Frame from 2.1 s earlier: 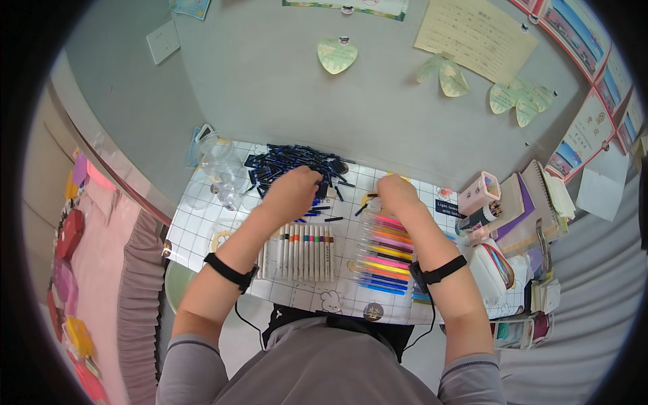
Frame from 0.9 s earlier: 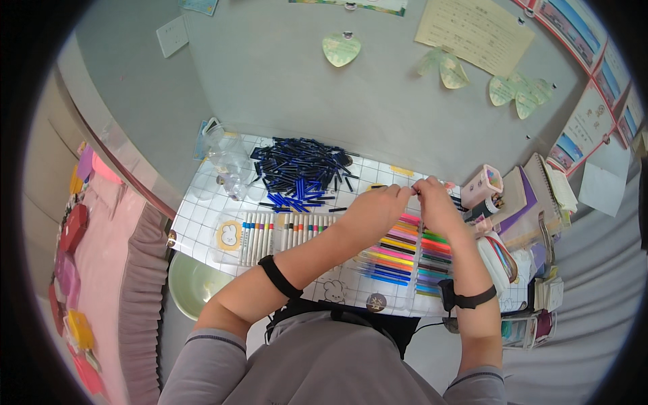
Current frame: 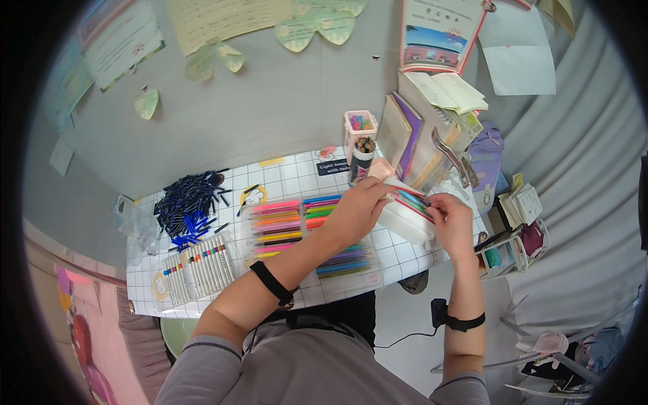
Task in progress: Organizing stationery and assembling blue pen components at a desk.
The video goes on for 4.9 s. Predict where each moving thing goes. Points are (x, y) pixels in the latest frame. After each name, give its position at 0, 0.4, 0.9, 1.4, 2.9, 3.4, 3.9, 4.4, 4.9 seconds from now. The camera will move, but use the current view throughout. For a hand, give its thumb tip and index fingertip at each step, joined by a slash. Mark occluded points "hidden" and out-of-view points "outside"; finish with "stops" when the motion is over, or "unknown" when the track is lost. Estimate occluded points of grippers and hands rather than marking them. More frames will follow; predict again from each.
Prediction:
clear case of colorful markers: (302, 233) (302, 233) (302, 233) (302, 233) (308, 236) (296, 242) (287, 240) (295, 227) (291, 223)
left hand: (388, 201)/(394, 192) (397, 197)/(400, 190) (397, 216)/(410, 192) (384, 222)/(394, 189) (253, 247)/(245, 225) (235, 241)/(240, 219) (278, 259)/(276, 223) (261, 238)/(257, 211) (251, 223)/(255, 206)
right hand: (431, 208)/(432, 198) (421, 211)/(420, 206) (415, 208)/(416, 202) (412, 213)/(416, 197) (373, 241)/(387, 219) (359, 242)/(365, 221) (320, 267)/(333, 216) (335, 230)/(334, 206) (339, 217)/(338, 209)

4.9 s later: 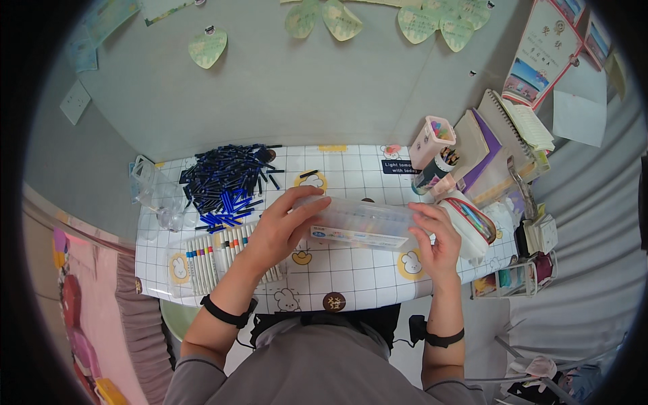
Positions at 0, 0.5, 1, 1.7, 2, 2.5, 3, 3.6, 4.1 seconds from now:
clear case of colorful markers: (364, 224) (369, 224) (367, 231) (369, 214) (367, 200) (359, 185) (363, 177) (363, 168) (364, 170)
left hand: (316, 217)/(329, 200) (343, 222)/(367, 203) (339, 225)/(372, 210) (314, 233)/(339, 211) (314, 220)/(344, 194) (307, 211)/(330, 183) (314, 210)/(331, 189) (316, 209)/(326, 180) (179, 270)/(165, 251)
right hand: (412, 225)/(416, 218) (393, 226)/(391, 210) (394, 230)/(384, 216) (401, 237)/(388, 219) (394, 237)/(381, 217) (385, 215)/(371, 200) (395, 208)/(380, 192) (367, 212)/(367, 184) (283, 258)/(289, 222)

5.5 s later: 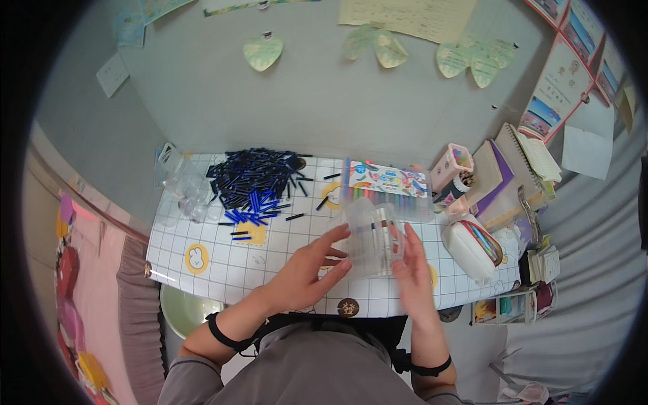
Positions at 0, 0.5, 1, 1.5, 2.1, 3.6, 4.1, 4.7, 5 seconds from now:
clear case of white markers: (372, 239) (370, 242) (371, 248) (374, 245) (374, 252) (394, 185) stops
left hand: (344, 264)/(347, 225) (345, 249)/(348, 216) (346, 248)/(353, 227) (344, 244)/(350, 224) (340, 249)/(348, 230) (363, 205)/(367, 178) (416, 209)/(419, 177) (426, 177)/(434, 154) (436, 175)/(448, 155)
right hand: (390, 257)/(408, 223) (384, 253)/(398, 210) (393, 254)/(401, 234) (395, 250)/(402, 241) (397, 255)/(403, 247) (403, 214)/(406, 208) (458, 208)/(456, 206) (459, 186)/(458, 168) (455, 191)/(459, 171)

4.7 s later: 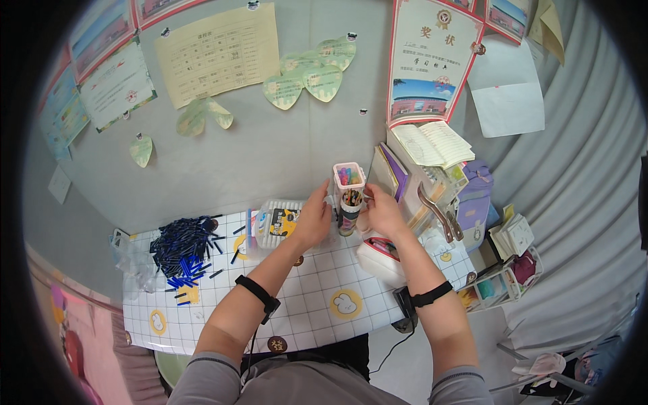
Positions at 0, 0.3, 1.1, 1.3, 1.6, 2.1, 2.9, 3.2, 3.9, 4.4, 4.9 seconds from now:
pink marker box: (348, 182) (348, 181) (325, 178) (324, 176) (318, 183) (308, 194) (302, 255) (290, 265) (298, 269) stops
pink box lid: (362, 219) (363, 220) hidden hidden hidden hidden (361, 218) (352, 216) (291, 262) stops
tube of colored pencils: (349, 212) (349, 212) (349, 212) (349, 212) (349, 212) (354, 207) (343, 184) stops
left hand: (328, 203)/(331, 178) (336, 198)/(341, 175) (329, 188)/(322, 180) (325, 186)/(318, 177) (319, 192)/(313, 183) (308, 205)/(301, 195) (306, 274)/(282, 233) (299, 284)/(279, 245) (310, 284)/(284, 253) (309, 283)/(289, 247) (311, 288)/(293, 252)
right hand: (370, 199)/(366, 181) (368, 206)/(368, 183) (361, 230)/(363, 211) (361, 231)/(369, 214) (363, 222)/(369, 211) (346, 219)/(355, 203) (360, 221)/(369, 206) (363, 220)/(360, 201) (297, 277)/(319, 242) (295, 281)/(306, 252) (302, 283)/(306, 252)

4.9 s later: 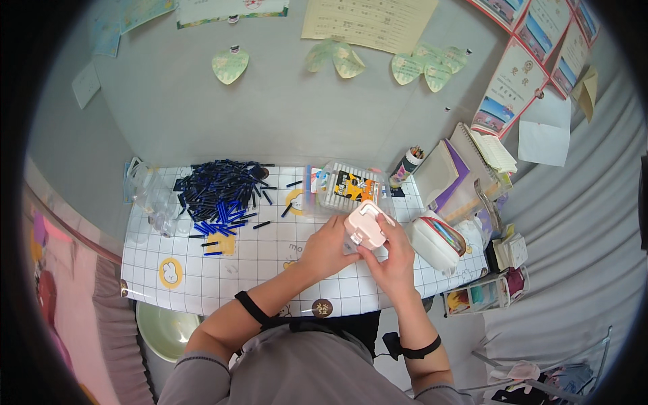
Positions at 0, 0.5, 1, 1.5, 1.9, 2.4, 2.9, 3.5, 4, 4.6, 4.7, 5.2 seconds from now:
pink marker box: (361, 233) (418, 200) (413, 190) (414, 185) stops
pink box lid: (369, 226) (431, 188) (423, 178) (426, 172) stops
white pencil pouch with red zipper: (436, 242) (436, 242) (436, 242) (436, 242) (440, 240) (418, 248) (333, 251) (324, 252) (329, 250) (330, 250) (330, 250) (335, 251)
left hand: (362, 254)/(351, 216) (390, 237)/(390, 203) (383, 239)/(390, 213) (387, 245)/(396, 220) (403, 250)/(406, 220) (384, 255)/(382, 231) (300, 269)/(292, 218) (269, 257)/(274, 236) (280, 260)/(282, 250) (281, 256)/(277, 249) (281, 257)/(278, 251) (285, 259)/(286, 247)
right hand: (362, 247)/(379, 215) (416, 211)/(440, 183) (410, 196)/(431, 174) (410, 194)/(444, 173) (428, 259)/(466, 233) (409, 268)/(432, 242) (341, 275)/(357, 235) (365, 267)/(365, 252) (295, 266)/(298, 230) (289, 250)/(288, 242) (288, 250)/(288, 247) (286, 251)/(290, 250)

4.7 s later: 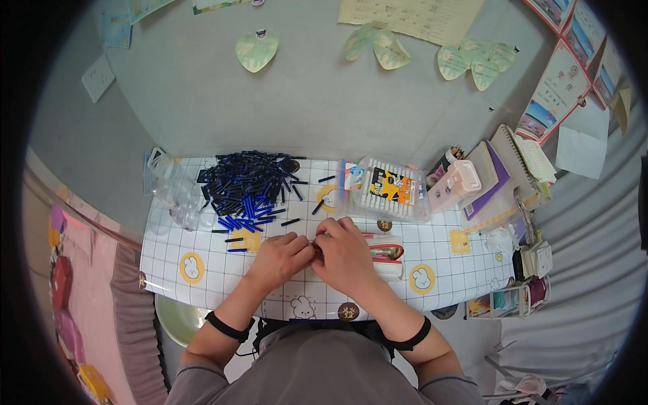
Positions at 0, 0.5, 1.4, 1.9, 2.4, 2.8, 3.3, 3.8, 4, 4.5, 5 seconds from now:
white pencil pouch with red zipper: (363, 255) (368, 257) (365, 259) (362, 258) (429, 251) (451, 232) stops
left hand: (310, 256)/(307, 251) (314, 258)/(316, 246) (314, 251)/(316, 246) (315, 254)/(320, 243) (390, 257)/(396, 229) (421, 256)/(416, 220) (422, 267)/(420, 224) (402, 270)/(401, 233) (371, 267)/(364, 229) (291, 268)/(279, 233) (272, 255)/(265, 224)
right hand: (318, 250)/(319, 247) (316, 251)/(321, 251) (406, 250)/(413, 256) (375, 275)/(396, 231) (430, 270)/(456, 237) (455, 247)/(481, 224) (453, 248)/(474, 226) (419, 255)/(442, 220) (377, 263)/(391, 218) (299, 267)/(301, 219) (283, 258)/(289, 216)

